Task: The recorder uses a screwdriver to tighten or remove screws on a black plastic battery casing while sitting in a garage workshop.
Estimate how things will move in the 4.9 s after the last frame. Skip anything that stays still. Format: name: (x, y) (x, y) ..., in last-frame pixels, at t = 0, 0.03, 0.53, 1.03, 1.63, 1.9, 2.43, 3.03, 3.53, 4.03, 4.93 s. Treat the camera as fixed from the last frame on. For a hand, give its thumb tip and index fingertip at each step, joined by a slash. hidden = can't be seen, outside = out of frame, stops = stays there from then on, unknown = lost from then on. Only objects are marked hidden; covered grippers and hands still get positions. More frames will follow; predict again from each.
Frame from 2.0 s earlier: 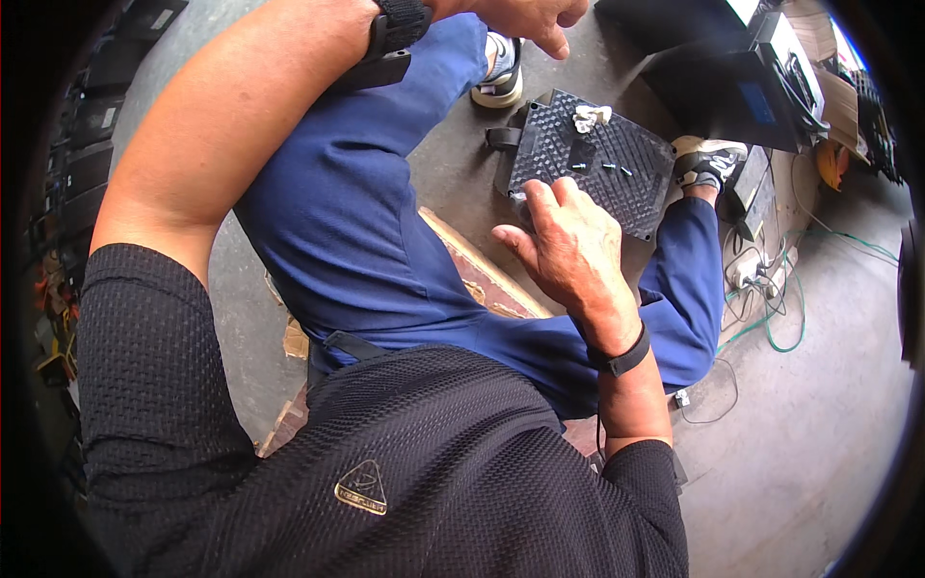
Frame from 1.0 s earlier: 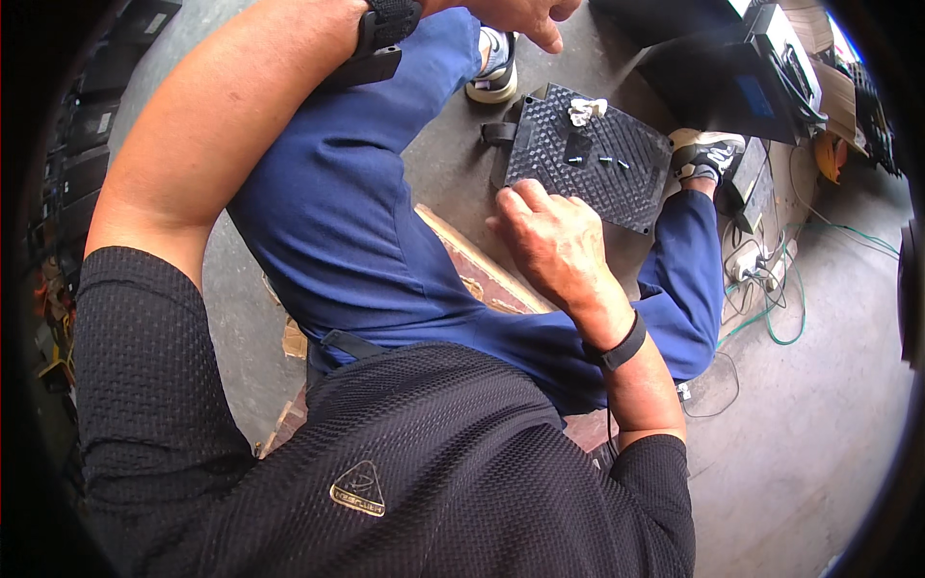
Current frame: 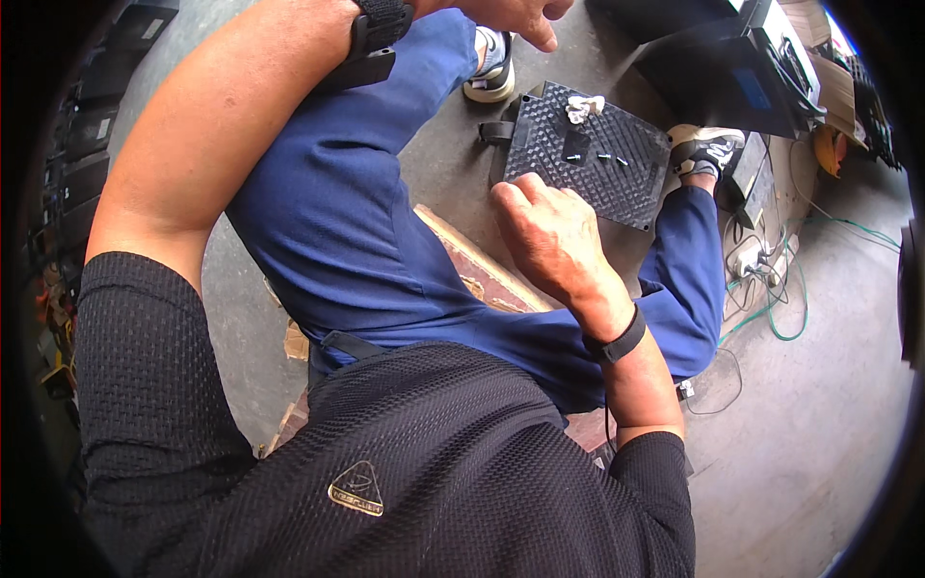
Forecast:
dark-handled screwdriver: hidden hidden hidden (525, 213) (550, 224) (565, 228) (521, 215) (525, 213) (514, 217) (520, 205) (510, 212)
left hand: (542, 50)/(543, 18) (540, 50)/(541, 17) (545, 51)/(548, 18) (513, 47)/(514, 15) (470, 56)/(468, 25) (477, 54)/(475, 23) (488, 53)/(486, 23) (497, 53)/(495, 23) (528, 57)/(525, 27) (539, 59)/(538, 29) unknown
right hand: (508, 221)/(508, 210) (505, 220)/(507, 210) (508, 220)/(513, 211) (512, 223)/(520, 196) (543, 236)/(555, 208) (557, 241)/(573, 214) (519, 224)/(513, 201) (526, 223)/(514, 201) (509, 220)/(508, 200) (524, 219)/(519, 196) (511, 221)/(506, 200)

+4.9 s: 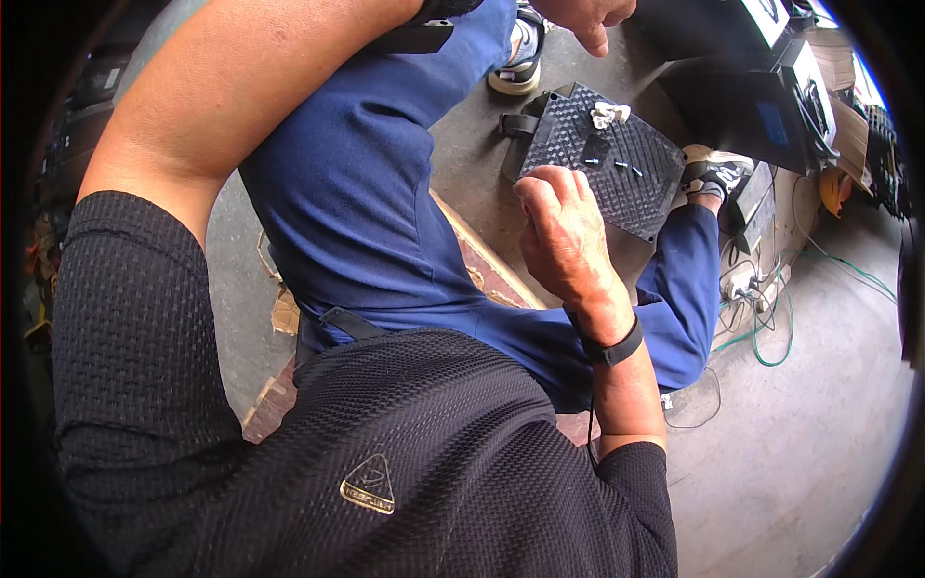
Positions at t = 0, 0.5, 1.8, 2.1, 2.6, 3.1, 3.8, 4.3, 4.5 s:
dark-handled screwdriver: (525, 205) (533, 198) (542, 197) (553, 200) (561, 206) (529, 187) (532, 189) (541, 194) (561, 202)
right hand: (523, 214)/(523, 192) (539, 220)/(532, 192) (543, 209)/(543, 187) (555, 218)/(558, 194) (564, 227)/(568, 204) (536, 204)/(536, 185) (536, 212)/(536, 192) (547, 214)/(548, 192) (563, 218)/(565, 196)

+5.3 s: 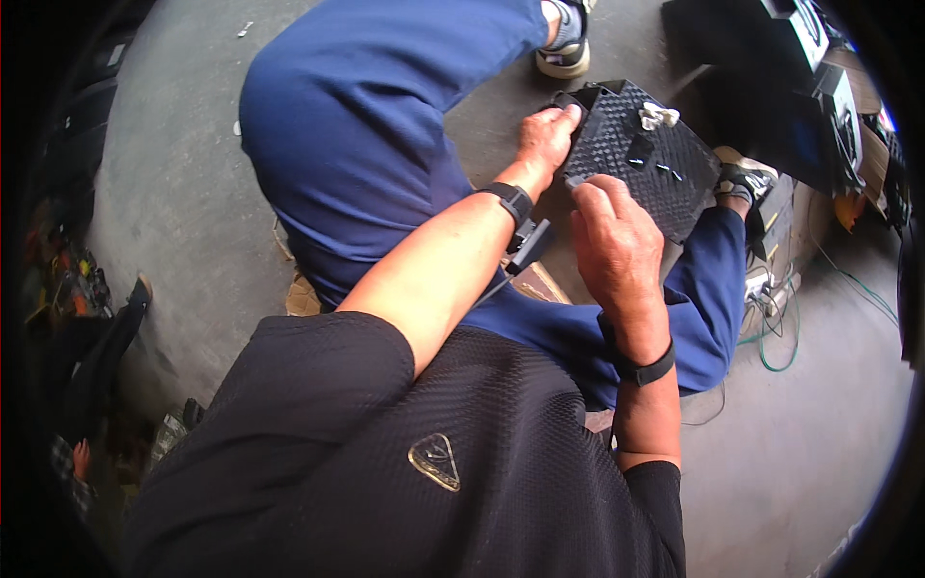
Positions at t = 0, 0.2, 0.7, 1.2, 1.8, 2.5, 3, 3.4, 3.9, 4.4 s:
dark-handled screwdriver: (574, 185) (579, 182) (575, 180) (589, 193) (589, 190) (585, 197) (586, 195) (592, 193) (591, 195) (586, 186)

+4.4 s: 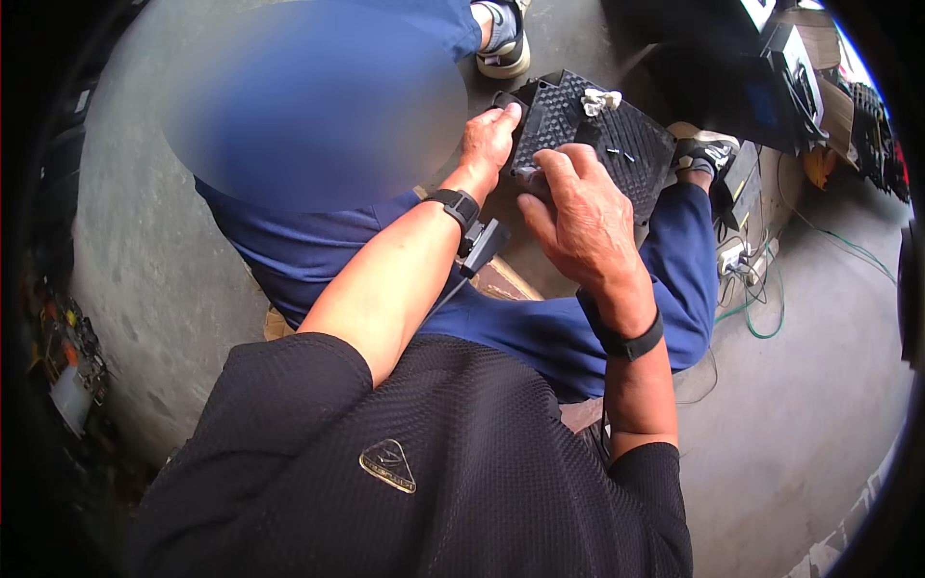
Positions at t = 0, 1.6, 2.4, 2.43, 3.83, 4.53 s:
right hand: (532, 198)/(545, 181) (530, 212)/(537, 188) (533, 210)/(545, 194) (529, 214)/(544, 197) (540, 219)/(536, 185) (530, 213)/(544, 196)

